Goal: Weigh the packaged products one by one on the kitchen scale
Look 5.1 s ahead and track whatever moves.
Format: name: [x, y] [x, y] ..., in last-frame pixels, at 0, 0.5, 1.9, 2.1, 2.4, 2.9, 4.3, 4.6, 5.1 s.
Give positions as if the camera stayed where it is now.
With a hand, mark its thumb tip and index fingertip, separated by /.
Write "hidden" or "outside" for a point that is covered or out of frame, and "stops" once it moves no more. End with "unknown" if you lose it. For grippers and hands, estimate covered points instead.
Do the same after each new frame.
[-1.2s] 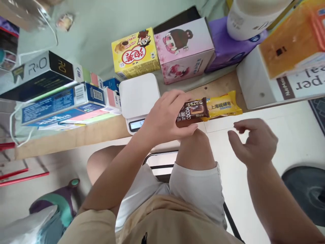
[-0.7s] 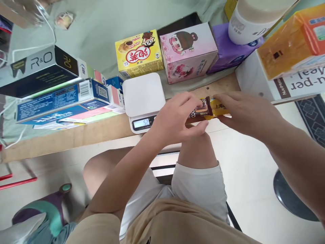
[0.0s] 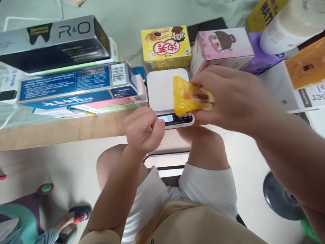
yellow soap packet: [192, 96] [147, 101] [165, 101] [116, 136] [70, 140] [96, 135] [131, 118] stops
brown cocoa bar packet: [225, 112] [218, 113] [218, 113] [218, 113] [218, 113] [218, 113] [218, 113] [218, 113] [227, 102]
clear-wrapped pastry snack: hidden [198, 115] [198, 115] [198, 115] [198, 115] [198, 115] [198, 115] [198, 115] [211, 110]
left hand: [161, 121]/[152, 135] [129, 123]/[125, 137] [68, 115]/[78, 140] outside/[22, 148] [5, 134]/[20, 128] outside [144, 131]/[128, 147] [195, 132]/[196, 133] [206, 119]/[217, 97]
right hand: [195, 113]/[191, 92] [200, 121]/[194, 96] [177, 112]/[179, 96] [135, 148]/[136, 130] [91, 143]/[81, 136] [112, 139]/[103, 136] [192, 144]/[190, 142] [222, 127]/[236, 113] [225, 113]/[235, 107]

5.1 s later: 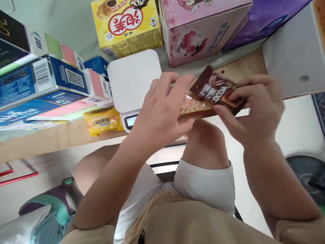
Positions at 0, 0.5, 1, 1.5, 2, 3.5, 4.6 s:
brown cocoa bar packet: [217, 90] [234, 89] [210, 98] [215, 96] [215, 96] [223, 85] [129, 88]
clear-wrapped pastry snack: [193, 104] [189, 80] [120, 88] [121, 88] [130, 97] [79, 126] [79, 126]
left hand: [186, 117]/[197, 87] [170, 103]/[182, 77] [124, 80]/[111, 55] [25, 116]/[89, 120] unknown
right hand: [213, 106]/[227, 97] [227, 97]/[238, 89] [167, 103]/[172, 87] [149, 87]/[149, 71] [126, 117]/[127, 87] [213, 99]/[210, 80] [133, 96]/[130, 88]

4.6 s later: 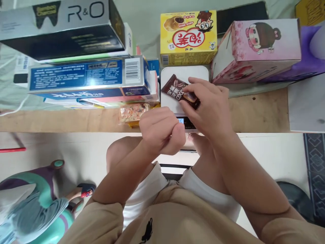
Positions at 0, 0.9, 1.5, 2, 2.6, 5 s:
brown cocoa bar packet: [180, 92] [180, 93] [216, 71] [152, 101] [108, 121] [105, 117]
pink cartoon girl box: [255, 51] [255, 51] [255, 51] [255, 51] [255, 51] [195, 69]
left hand: [184, 122]/[173, 138] [176, 124]/[165, 140] [174, 124]/[164, 137] unknown
right hand: [184, 100]/[181, 93] [192, 107]/[192, 99] [202, 105]/[219, 90] [173, 159]/[159, 130] [173, 141]/[172, 129] [237, 88]/[231, 78]

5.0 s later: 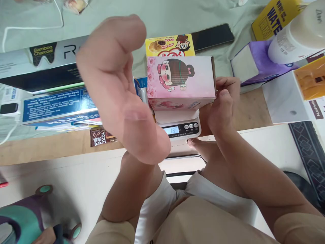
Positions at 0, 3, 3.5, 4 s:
pink cartoon girl box: [181, 83] [102, 43] stops
yellow cream puff box: [170, 46] [170, 46] [170, 46] [168, 56]
right hand: [220, 94]/[213, 86] [124, 68]/[112, 47] [144, 37]/[141, 18] [174, 77]/[165, 51]

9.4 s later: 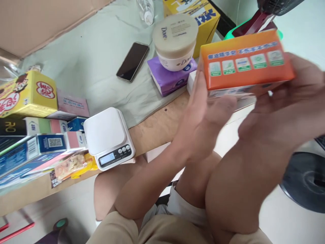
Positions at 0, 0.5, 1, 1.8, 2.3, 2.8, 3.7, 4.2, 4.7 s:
orange soap pack: [245, 64] [62, 116] [95, 128] [76, 138] [76, 138] [82, 138] hidden hidden [22, 150]

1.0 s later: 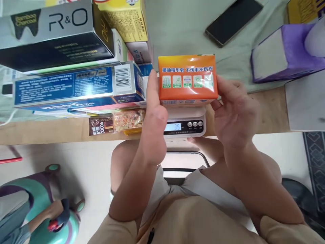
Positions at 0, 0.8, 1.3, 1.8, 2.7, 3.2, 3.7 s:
orange soap pack: [187, 80] [185, 80] [185, 80] [181, 84] hidden hidden [53, 72]
right hand: [234, 93]/[211, 77] [249, 94]/[229, 84] [197, 104]/[215, 62] [181, 108]/[186, 64] unknown

